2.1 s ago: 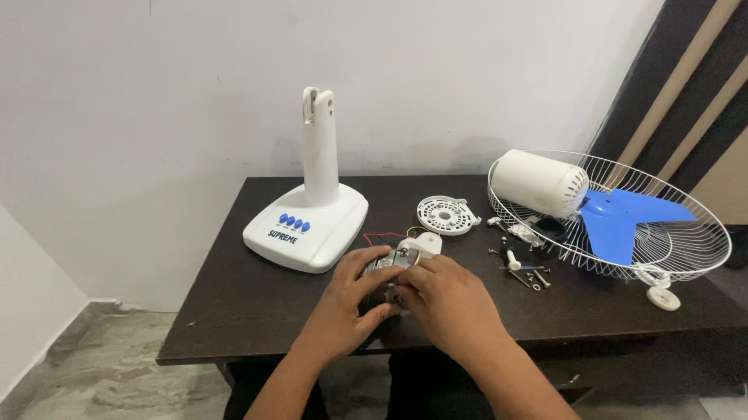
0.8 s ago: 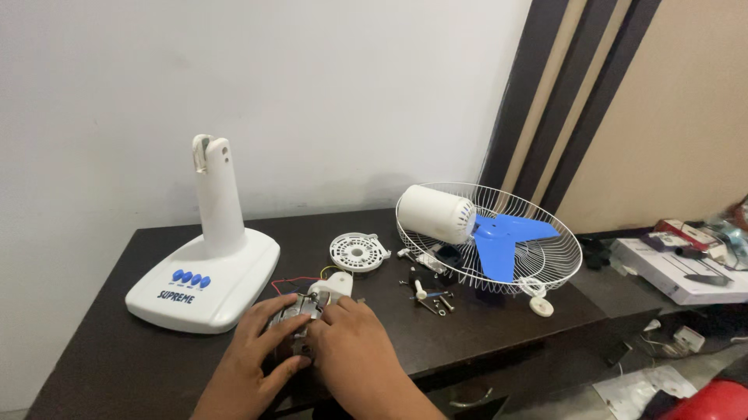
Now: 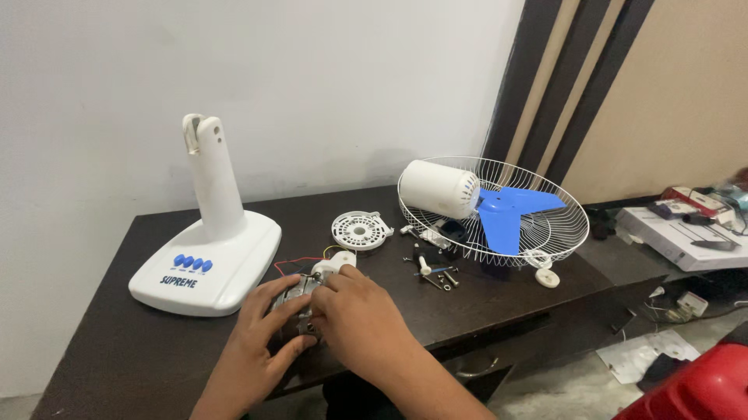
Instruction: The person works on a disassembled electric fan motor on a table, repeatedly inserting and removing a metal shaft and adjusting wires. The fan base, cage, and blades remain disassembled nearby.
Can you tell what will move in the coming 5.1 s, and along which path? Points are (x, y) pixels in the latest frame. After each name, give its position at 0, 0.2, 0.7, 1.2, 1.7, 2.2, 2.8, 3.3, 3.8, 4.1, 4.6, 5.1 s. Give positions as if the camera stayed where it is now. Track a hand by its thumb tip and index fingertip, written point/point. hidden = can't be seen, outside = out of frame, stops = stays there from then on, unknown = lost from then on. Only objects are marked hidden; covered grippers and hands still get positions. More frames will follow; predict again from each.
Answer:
long thin metal bolt: hidden hidden hidden hidden hidden hidden hidden (448, 276) (439, 277) (434, 277) (426, 278) (426, 278)
left hand: (313, 344)/(313, 294) (315, 342)/(308, 286) (317, 341)/(287, 268) (318, 341)/(292, 268) (316, 342)/(291, 270) (317, 341)/(296, 274) (315, 341)/(294, 276) (318, 337)/(298, 273) (239, 342)/(192, 305) (95, 365)/(70, 368) (106, 346)/(87, 348) (117, 365)/(75, 327)
right hand: (318, 322)/(324, 314) (318, 325)/(324, 319) (317, 325)/(326, 314) (321, 329)/(327, 315) (329, 328)/(324, 317) (321, 323)/(323, 310) (327, 318)/(326, 306) (450, 278)/(453, 269) (439, 278)/(444, 272) (433, 275)/(435, 269) (403, 330)/(420, 298) (371, 401)/(365, 371)

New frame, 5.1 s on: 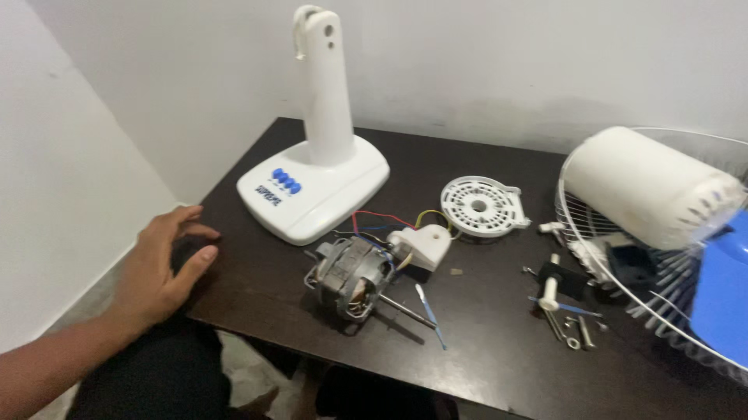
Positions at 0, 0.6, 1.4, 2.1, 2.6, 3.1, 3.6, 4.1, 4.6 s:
metal fan motor with white bracket and wires: (352, 278) (352, 278) (352, 278) (352, 278) (352, 278) (352, 278) (364, 286) (370, 272) (351, 276)
thin blue-handled blade tool: (430, 315) (430, 315) (430, 315) (416, 338) (424, 336) (410, 339) (424, 304) (440, 288) (449, 286)
left hand: (215, 255)/(201, 211) (345, 392)/(352, 377) (298, 390)/(311, 369) (316, 384)/(317, 378) (313, 385)/(319, 371) unknown
right hand: (428, 405)/(435, 372) (442, 408)/(440, 386) (436, 369)/(451, 336) (439, 386)/(441, 372) (459, 375)/(454, 365) (443, 348)/(448, 334) (455, 318)/(453, 316) (467, 306)/(465, 304) (474, 305)/(471, 304)

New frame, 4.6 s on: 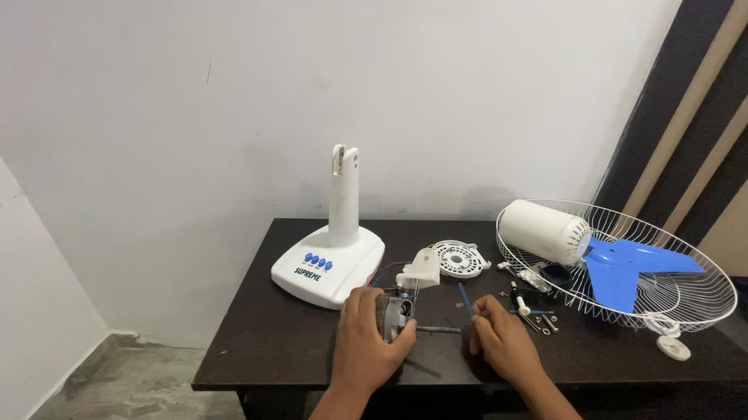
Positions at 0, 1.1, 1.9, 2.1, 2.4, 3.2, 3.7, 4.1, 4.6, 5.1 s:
metal fan motor with white bracket and wires: (392, 316) (388, 339) (395, 340) (395, 341) (395, 341) (396, 336) (397, 330) (397, 322) (396, 310) (390, 307)
thin blue-handled blade tool: (466, 301) (429, 355) (414, 360) (413, 357) (414, 361) (411, 352) (419, 340) (422, 327) (421, 313) (420, 308)
left hand: (411, 325)/(381, 293) (407, 362)/(382, 316) (413, 372)/(388, 305) (417, 374)/(389, 305) (419, 373)/(389, 307) (415, 366)/(383, 301) (418, 351)/(378, 299) (421, 351)/(374, 293) (408, 339)/(376, 283) (405, 332)/(376, 276)
right hand: (477, 316)/(473, 318) (456, 364)/(447, 377) (432, 365)/(424, 377) (432, 366)/(424, 379) (433, 366)/(425, 380) (424, 369)/(429, 368) (429, 339)/(431, 341) (438, 331)/(436, 326) (435, 305)/(432, 312) (431, 317)/(427, 304)

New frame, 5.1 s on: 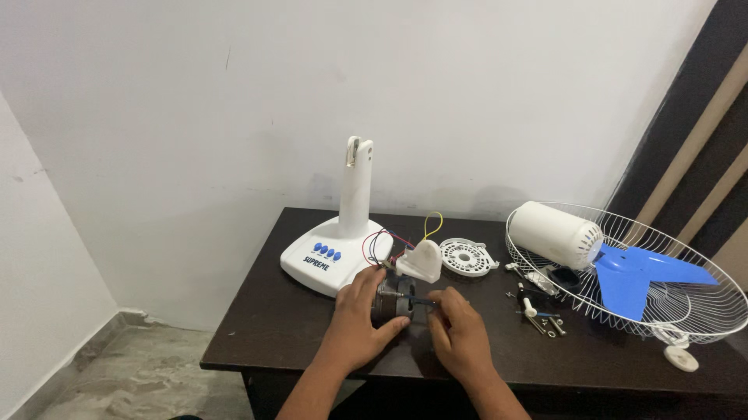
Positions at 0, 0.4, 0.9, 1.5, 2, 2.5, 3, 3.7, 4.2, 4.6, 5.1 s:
right hand: (433, 311)/(430, 298) (437, 306)/(430, 302) (433, 308)/(432, 300) (441, 302)/(440, 311) (439, 298)/(434, 306) stops

